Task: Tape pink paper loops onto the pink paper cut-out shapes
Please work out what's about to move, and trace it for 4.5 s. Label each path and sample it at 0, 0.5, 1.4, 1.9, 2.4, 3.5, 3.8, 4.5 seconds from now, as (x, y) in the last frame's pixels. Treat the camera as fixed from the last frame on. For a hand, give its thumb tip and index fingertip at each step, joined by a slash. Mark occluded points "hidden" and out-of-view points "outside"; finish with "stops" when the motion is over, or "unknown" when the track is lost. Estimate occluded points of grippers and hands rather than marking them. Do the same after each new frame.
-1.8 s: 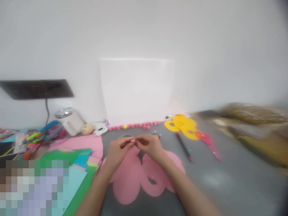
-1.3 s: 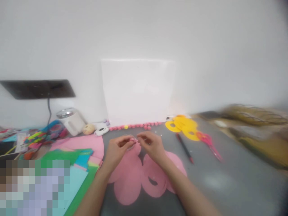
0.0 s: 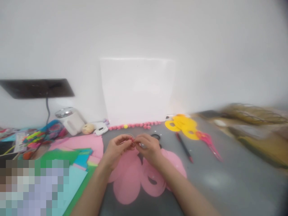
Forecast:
left hand: (133, 141)/(133, 139) (133, 141)/(134, 139) (134, 143)/(134, 141) (135, 144)/(136, 142) (134, 145)/(136, 142) stops

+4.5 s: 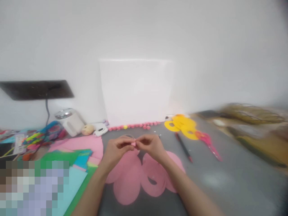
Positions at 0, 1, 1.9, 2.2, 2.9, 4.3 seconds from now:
left hand: (134, 147)/(136, 143) (133, 147)/(136, 143) (132, 147)/(137, 142) (133, 147)/(137, 144) (132, 147)/(134, 146) (129, 140)/(131, 137)

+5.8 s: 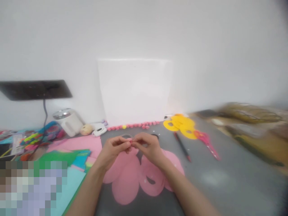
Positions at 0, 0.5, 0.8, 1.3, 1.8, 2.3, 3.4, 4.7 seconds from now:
small rolled pink paper rose: (130, 143) (131, 143) (132, 142) (131, 141) (130, 139) (131, 140) (135, 136) (151, 126)
left hand: (131, 143)/(131, 143) (132, 143)/(131, 143) (133, 142)/(132, 142) (131, 139)/(131, 138) (129, 139)/(129, 137) (130, 140)/(130, 137) (127, 138)/(126, 136) (122, 139)/(121, 133)
right hand: (132, 143)/(133, 144) (133, 145)/(129, 144) (132, 145)/(129, 142) (132, 143)/(131, 140) (135, 141)/(130, 139) (133, 142)/(133, 140) (135, 138)/(135, 133) (152, 126)/(151, 126)

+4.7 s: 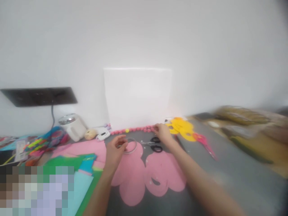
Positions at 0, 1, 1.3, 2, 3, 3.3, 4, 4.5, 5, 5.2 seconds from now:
pink paper spiral cut-out: (157, 181) (151, 154) (141, 141) (136, 147) (132, 153) (131, 158) stops
left hand: (128, 142)/(126, 137) (133, 140)/(139, 143) (131, 139)/(134, 134) (133, 143)/(133, 147) (131, 140)/(131, 140) (134, 142)/(134, 144) (131, 140)/(130, 143) stops
right hand: (154, 130)/(153, 129) (152, 157)/(152, 153) (147, 138)/(146, 135) (141, 142)/(143, 149) (161, 163)/(162, 153) (154, 146)/(152, 141) (134, 144)/(130, 142) stops

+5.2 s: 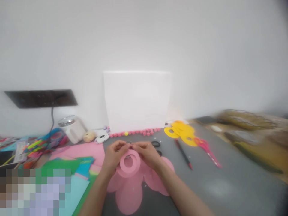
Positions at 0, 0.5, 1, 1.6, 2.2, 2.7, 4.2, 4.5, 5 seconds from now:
right hand: (133, 147)/(129, 146) (134, 144)/(129, 146) (133, 145)/(131, 147) (135, 147)/(133, 140) (135, 146)/(134, 139) (133, 151)/(138, 148) (136, 147)/(134, 145) (136, 147)/(135, 141) (136, 146)/(139, 147)

